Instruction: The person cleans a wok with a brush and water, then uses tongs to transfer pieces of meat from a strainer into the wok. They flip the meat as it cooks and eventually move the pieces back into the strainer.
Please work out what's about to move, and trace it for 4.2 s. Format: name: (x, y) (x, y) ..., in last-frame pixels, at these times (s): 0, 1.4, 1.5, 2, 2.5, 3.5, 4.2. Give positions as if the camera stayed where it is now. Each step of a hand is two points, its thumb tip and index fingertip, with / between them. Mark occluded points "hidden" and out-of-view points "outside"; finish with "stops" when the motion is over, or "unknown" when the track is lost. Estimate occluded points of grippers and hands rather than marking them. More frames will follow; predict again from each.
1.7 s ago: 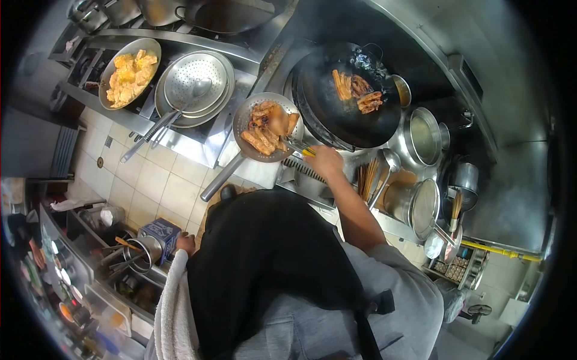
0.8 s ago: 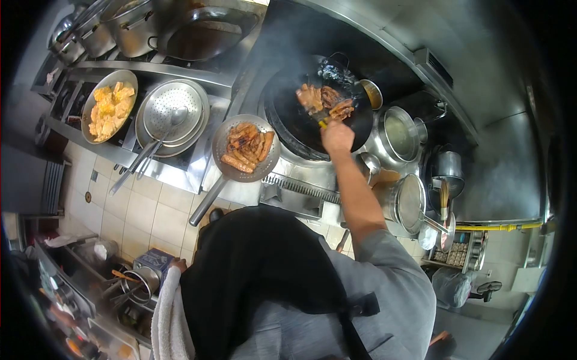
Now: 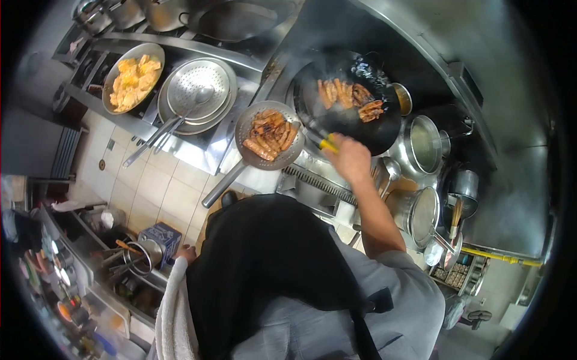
metal tongs with yellow handles: (317, 137) (364, 137) (372, 136) (369, 134) (290, 146) (366, 130) (356, 129)
bunch of browned meat strips: (261, 148) (347, 121) stops
right hand: (326, 149)/(335, 136) (367, 143)/(369, 148) (373, 144)/(380, 146) (372, 138)/(382, 135) (304, 154)/(309, 141) (373, 143)/(382, 133) (359, 133)/(368, 130)

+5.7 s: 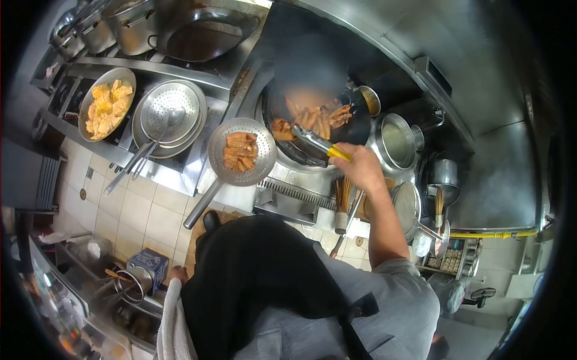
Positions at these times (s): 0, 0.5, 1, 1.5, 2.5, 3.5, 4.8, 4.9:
metal tongs with yellow handles: (320, 144) (350, 91) (329, 100) (332, 90) (311, 193) (297, 193) stops
bunch of browned meat strips: (283, 130) (324, 84) (323, 81) (313, 84) stops
left hand: (185, 271)/(184, 270) (194, 274)/(192, 272) (205, 287)/(201, 283) (208, 284)/(200, 282) (167, 227)/(167, 223) (179, 276)/(176, 271) (188, 281)/(185, 281) (186, 282)/(183, 281)
right hand: (333, 157)/(339, 144) (352, 99)/(356, 100) (339, 106)/(343, 99) (335, 98)/(341, 98) (306, 205)/(323, 196) (309, 228)/(307, 230) (308, 226)/(304, 227) (306, 226)/(303, 227)

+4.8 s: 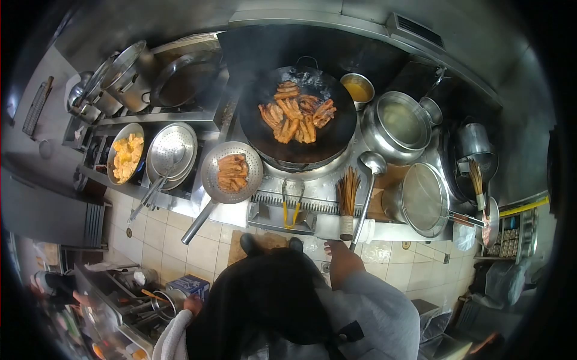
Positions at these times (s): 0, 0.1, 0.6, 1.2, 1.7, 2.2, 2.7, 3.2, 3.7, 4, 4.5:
left hand: (200, 294)/(199, 295) (201, 296)/(200, 296) (202, 296)/(201, 296) (203, 297)/(202, 296) (202, 297)/(201, 296) (203, 299)/(202, 296) (204, 302)/(204, 299) (204, 300)/(204, 297) (207, 292)/(203, 292) (212, 289)/(209, 288) (206, 268)/(208, 267)
right hand: (326, 236)/(324, 239) (325, 237)/(323, 238) (325, 238)/(325, 238) (327, 237)/(325, 238) (326, 237)/(324, 239) (326, 238)/(324, 238) (326, 238)/(325, 238) (325, 237)/(324, 238) (327, 240)/(324, 243) (318, 249)/(322, 252) (354, 239)/(358, 244)

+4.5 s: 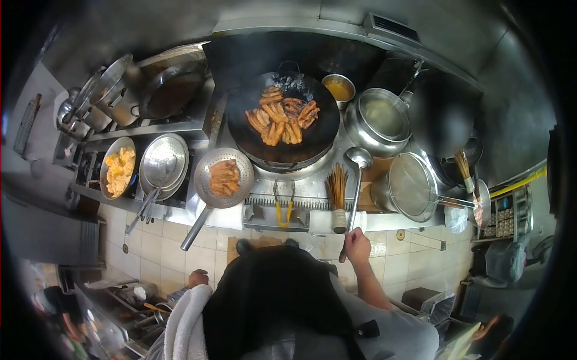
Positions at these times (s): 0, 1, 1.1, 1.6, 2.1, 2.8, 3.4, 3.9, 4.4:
metal tongs with yellow handles: (284, 202) (284, 202) (284, 202) (280, 194) (298, 134) (290, 104) (291, 93) (307, 122) (298, 117)
left hand: (207, 275)/(208, 273) (237, 249)/(247, 247) (236, 259)/(247, 257) (186, 230)/(195, 225) (135, 225)/(135, 219) (191, 287)/(191, 284) (186, 280)/(185, 277) (195, 287)/(195, 284) (202, 287)/(204, 287)
right hand: (347, 231)/(352, 235) (269, 304)/(271, 306) (268, 292)/(272, 292) (277, 205)/(289, 193) (293, 144)/(305, 141) (287, 108)/(292, 106) (290, 102)/(300, 96) (308, 122)/(314, 119) (301, 117)/(305, 118)

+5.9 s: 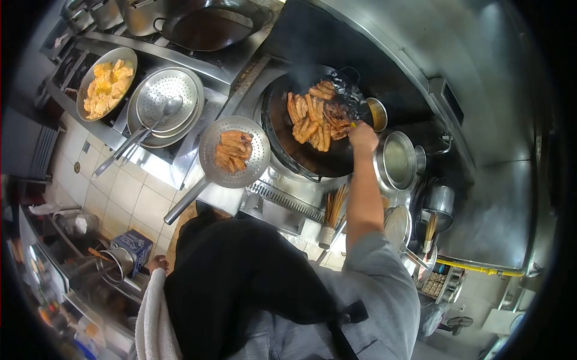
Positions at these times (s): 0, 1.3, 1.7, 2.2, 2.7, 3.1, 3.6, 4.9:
metal tongs with yellow handles: (349, 124) (333, 127) (341, 122) (340, 122) (327, 120) (328, 119) (327, 126) (316, 120)
right hand: (352, 125)/(360, 122) (335, 131)/(338, 132) (345, 131)/(351, 131) (345, 135)/(353, 124) (332, 128)/(341, 126) (334, 125)/(342, 123) (329, 135)/(340, 133) (324, 129)/(328, 122)

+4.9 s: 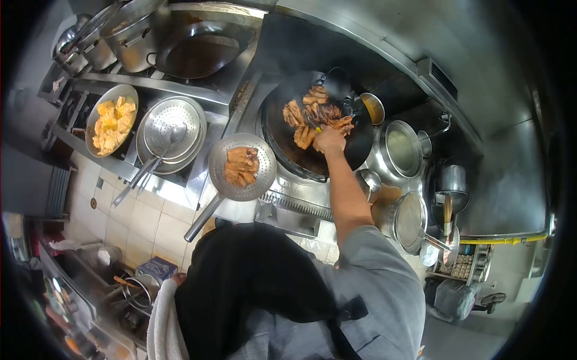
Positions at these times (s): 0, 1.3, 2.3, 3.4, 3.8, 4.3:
metal tongs with yellow handles: (313, 124) (331, 141) (321, 144) (338, 151) (352, 158) (340, 163)
bunch of browned meat strips: (321, 141) (321, 141) hidden (324, 142) (327, 148) (327, 152)
left hand: (187, 273)/(185, 269) (178, 264)/(182, 260) (183, 263)/(181, 262) stops
right hand: (321, 131)/(324, 124) (342, 155)/(346, 140) (327, 151)/(333, 145) (349, 161)/(350, 154) (357, 169)/(362, 167) (343, 167)/(350, 163)

